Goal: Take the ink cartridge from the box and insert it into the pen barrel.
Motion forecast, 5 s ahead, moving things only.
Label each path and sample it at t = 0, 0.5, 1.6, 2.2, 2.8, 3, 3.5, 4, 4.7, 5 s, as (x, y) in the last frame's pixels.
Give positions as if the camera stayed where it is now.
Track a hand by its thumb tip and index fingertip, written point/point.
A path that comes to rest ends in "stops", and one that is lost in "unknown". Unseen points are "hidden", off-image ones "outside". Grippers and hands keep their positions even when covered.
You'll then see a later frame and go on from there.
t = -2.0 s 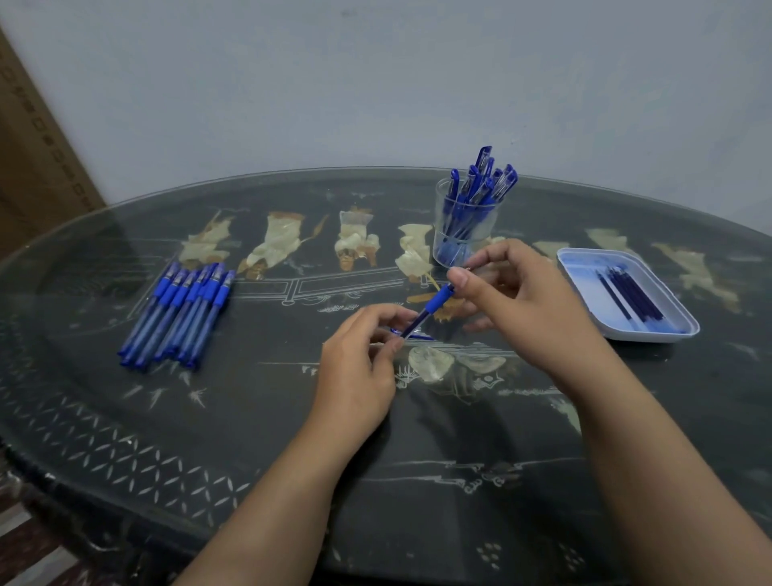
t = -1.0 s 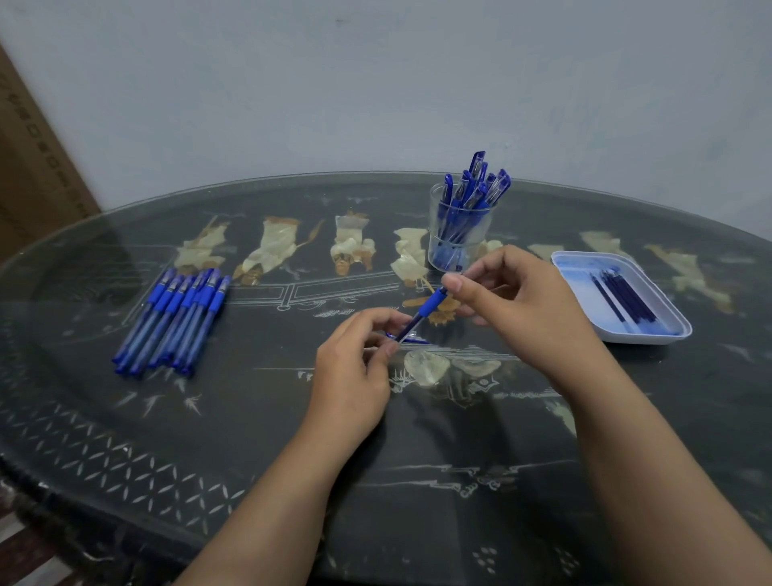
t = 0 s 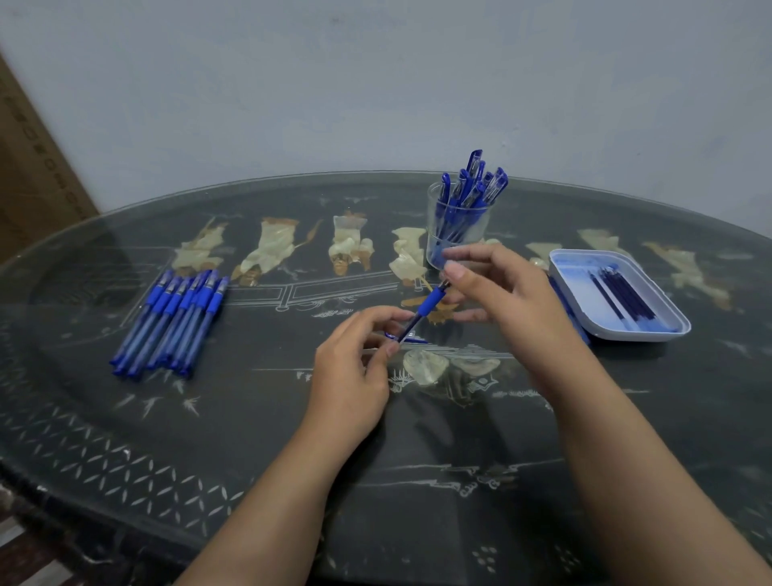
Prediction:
blue gel pen: (420, 314) (419, 314) (418, 310) (418, 312) (416, 310) (417, 309) (530, 170) (493, 150) (460, 197) hidden
clear and blue pen cap: (407, 340) (407, 340) (469, 229) (461, 239) (438, 262) (440, 260) (582, 114) (519, 100) (472, 166) hidden
left hand: (388, 351)/(414, 321) (385, 351)/(415, 320) (389, 348)/(417, 291) (392, 349)/(419, 297) (388, 350)/(416, 299) (389, 350)/(417, 298) (350, 326)/(346, 301) (350, 333)/(351, 315) (351, 330)/(351, 313) (343, 326)/(345, 309)
right hand: (439, 271)/(442, 269) (436, 276)/(443, 282) (473, 231)/(487, 213) (452, 241)/(472, 223) (427, 265)/(443, 265) (429, 265)/(445, 259) (567, 116)/(606, 89) (510, 109)/(530, 86) (468, 161)/(468, 168) (472, 166)/(469, 159)

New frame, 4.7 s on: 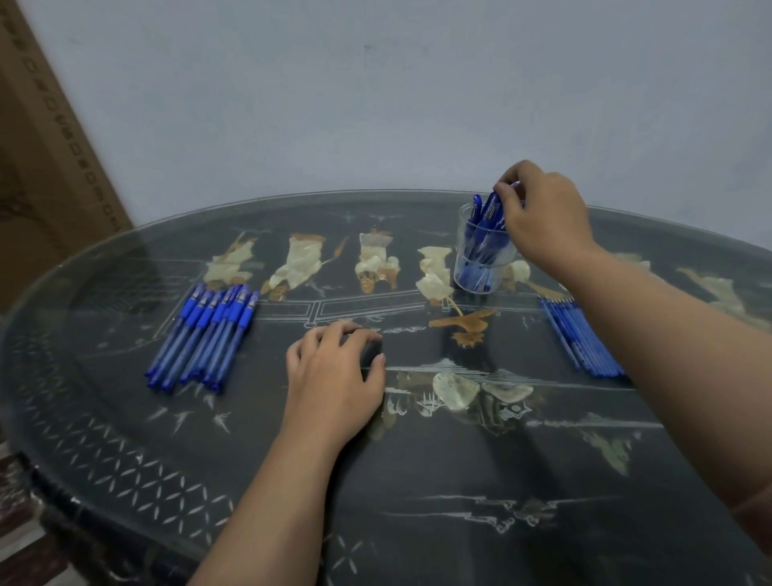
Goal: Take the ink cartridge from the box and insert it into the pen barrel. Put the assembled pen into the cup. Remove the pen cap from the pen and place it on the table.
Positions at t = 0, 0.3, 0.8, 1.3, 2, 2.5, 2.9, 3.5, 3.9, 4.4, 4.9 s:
blue gel pen: (238, 338) (238, 338) (238, 338) (238, 338) (237, 328) (319, 310) (498, 356) (541, 376) (534, 375) (549, 363) (548, 368)
clear and blue pen cap: (253, 300) (253, 300) (253, 300) (253, 300) (234, 302) (288, 283) (452, 342) (520, 369) (528, 367) (515, 352) (552, 372)
left hand: (381, 350)/(380, 332) (373, 346)/(375, 328) (159, 357)/(160, 337) (190, 360)/(182, 327) (193, 361)/(192, 334) (179, 352)/(175, 328) (352, 330)/(342, 291) (493, 377)/(507, 361) (498, 380)/(505, 366) (473, 349)/(480, 348) (501, 371)/(498, 349)
right hand: (503, 184)/(502, 191) (510, 190)/(506, 183) (273, 345)/(283, 362) (241, 330)/(253, 326) (240, 329)/(243, 334) (320, 320)/(314, 314) (512, 373)/(489, 351) (535, 390)/(518, 365) (530, 381)/(518, 364) (552, 376)/(536, 371) (541, 376)/(531, 366)

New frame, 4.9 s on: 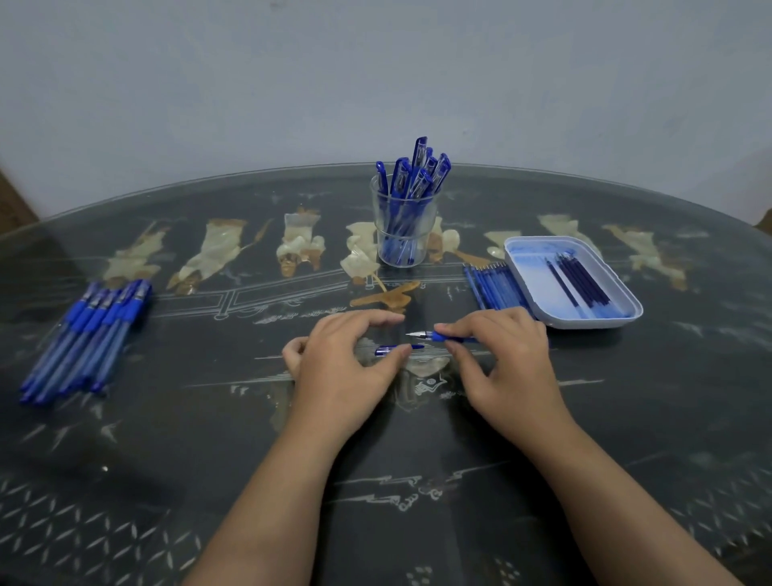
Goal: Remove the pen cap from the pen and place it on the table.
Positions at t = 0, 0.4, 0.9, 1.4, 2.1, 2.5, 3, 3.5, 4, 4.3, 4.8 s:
blue gel pen: (457, 338) (444, 339) (445, 339) (446, 337) (445, 337) (445, 337) (445, 337) (472, 334) (468, 332) (464, 333) (469, 307)
silver pen tip cone: (419, 335) (408, 337) (407, 337) (407, 333) (406, 334) (407, 336) (403, 334) (383, 323) (355, 330) (366, 344) hidden
pale blue ink cartridge: hidden hidden hidden hidden hidden hidden hidden (406, 327) (413, 327) (411, 326) (448, 273)
left hand: (411, 346)/(406, 324) (413, 351)/(413, 343) (416, 337)/(415, 329) (426, 338)/(412, 306) (417, 350)/(410, 327) (406, 336)/(406, 339) (400, 332)/(400, 335) (390, 320)/(394, 329) (359, 340)/(368, 324) (366, 348)/(367, 335) (387, 332)/(378, 312)
right hand: (452, 347)/(441, 339) (441, 348)/(433, 338) (440, 345)/(432, 336) (445, 344)/(434, 335) (444, 345)/(434, 336) (443, 346)/(434, 336) (445, 344)/(434, 332) (470, 355)/(420, 320) (468, 351)/(426, 322) (463, 347)/(427, 309) (458, 309)/(455, 287)

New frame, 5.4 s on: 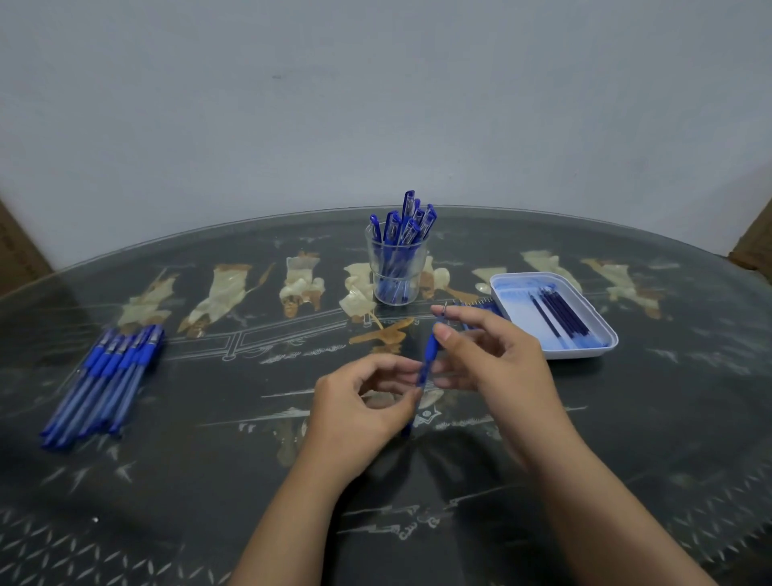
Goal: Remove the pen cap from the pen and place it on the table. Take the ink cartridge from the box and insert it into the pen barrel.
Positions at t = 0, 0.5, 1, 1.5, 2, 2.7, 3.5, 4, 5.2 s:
blue gel pen: (425, 371) (426, 369) (382, 336) (388, 337) (390, 338) (388, 336) (382, 335) (391, 342) (379, 339)
pale blue ink cartridge: (439, 319) (463, 311) (452, 334) (453, 337) (465, 337) (462, 339) (462, 342) hidden hidden
dark blue ink cartridge: (545, 315) (545, 315) (545, 315) (545, 315) (545, 315) (545, 315) (536, 313) (449, 240) (381, 301)
left hand: (420, 399)/(421, 372) (416, 398)/(422, 374) (379, 368)/(381, 345) (383, 369)/(386, 347) (384, 372)/(387, 348) (381, 371)/(385, 348) (377, 368)/(377, 347) (383, 374)/(387, 351) (374, 370)/(374, 348)
right hand: (436, 337)/(432, 314) (462, 318)/(474, 288) (460, 302)/(460, 290) (444, 320)/(445, 308) (449, 320)/(451, 304) (450, 310)/(450, 302) (564, 331)/(554, 322) (423, 269)/(416, 255) (390, 306)/(382, 295)

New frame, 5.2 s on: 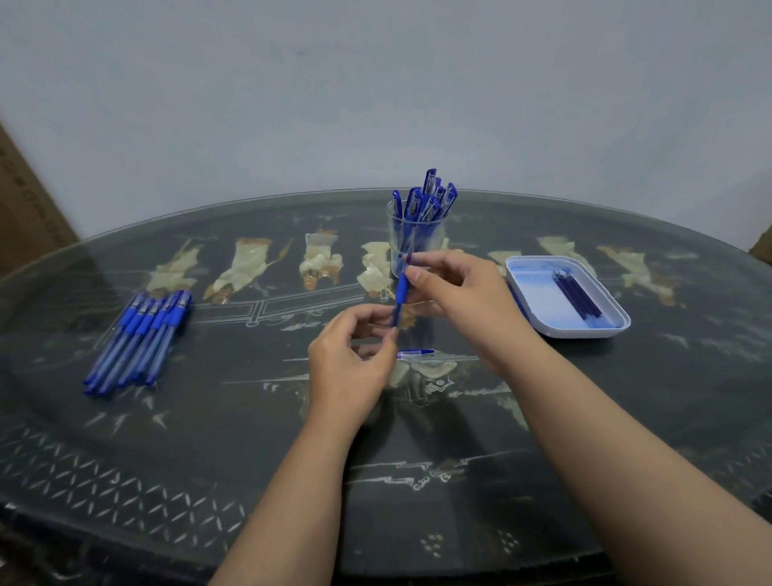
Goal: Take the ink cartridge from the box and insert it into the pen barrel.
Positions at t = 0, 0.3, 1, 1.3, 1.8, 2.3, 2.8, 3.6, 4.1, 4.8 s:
blue gel pen: (398, 308) (351, 302) (364, 328) (358, 327) (356, 326) (357, 326) (357, 324) (364, 324) stops
clear and blue pen cap: (415, 353) (415, 353) (415, 353) (415, 353) (415, 353) (415, 353) (415, 353) (415, 353) (415, 353) (424, 275)
dark blue ink cartridge: (405, 267) (349, 255) hidden hidden hidden hidden hidden hidden hidden hidden
left hand: (392, 337)/(394, 315) (350, 328)/(347, 310) (345, 353)/(362, 331) (347, 352)/(362, 329) (347, 351)/(359, 327) (348, 351)/(360, 328) (352, 351)/(359, 322) (355, 351)/(365, 317) stops
right hand: (411, 276)/(403, 265) (378, 349)/(381, 329) (383, 272)/(376, 265) (382, 283)/(372, 277) (370, 289)/(359, 271) (356, 283)/(370, 269) (368, 292)/(365, 282) (378, 284)/(370, 280) (394, 275)/(389, 268) (418, 279)/(418, 253)

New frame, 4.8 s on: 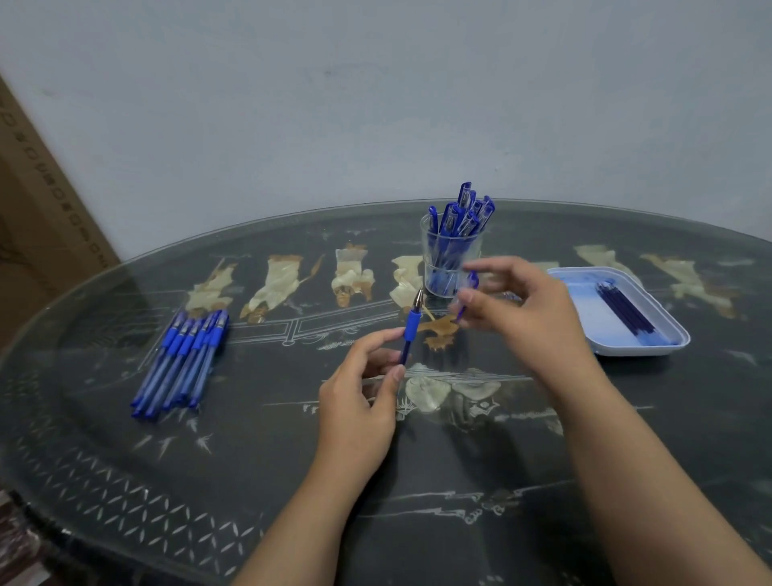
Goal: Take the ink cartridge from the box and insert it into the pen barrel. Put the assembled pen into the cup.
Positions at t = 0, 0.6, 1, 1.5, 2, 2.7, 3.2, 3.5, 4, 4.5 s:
blue gel pen: (408, 343) (411, 345) (407, 343) (406, 345) (421, 316) (465, 191) (448, 235) hidden hidden hidden
clear and blue pen cap: (467, 294) (432, 287) (420, 292) (420, 295) (447, 266) (483, 148) (452, 193) hidden hidden hidden
left hand: (399, 374)/(408, 337) (401, 376)/(412, 338) (398, 375)/(407, 339) (396, 376)/(405, 340) (391, 360)/(400, 346) (332, 366)/(335, 350) (331, 364)/(333, 349) (333, 365)/(337, 351) (200, 370)/(207, 356) (168, 384)/(161, 355)
right hand: (462, 299)/(462, 272) (425, 298)/(420, 263) (413, 305)/(411, 270) (415, 307)/(411, 277) (436, 286)/(444, 244) (479, 166)/(492, 133) (453, 190)/(456, 198) (452, 195)/(454, 200) (397, 276)/(394, 257) (202, 362)/(216, 358)

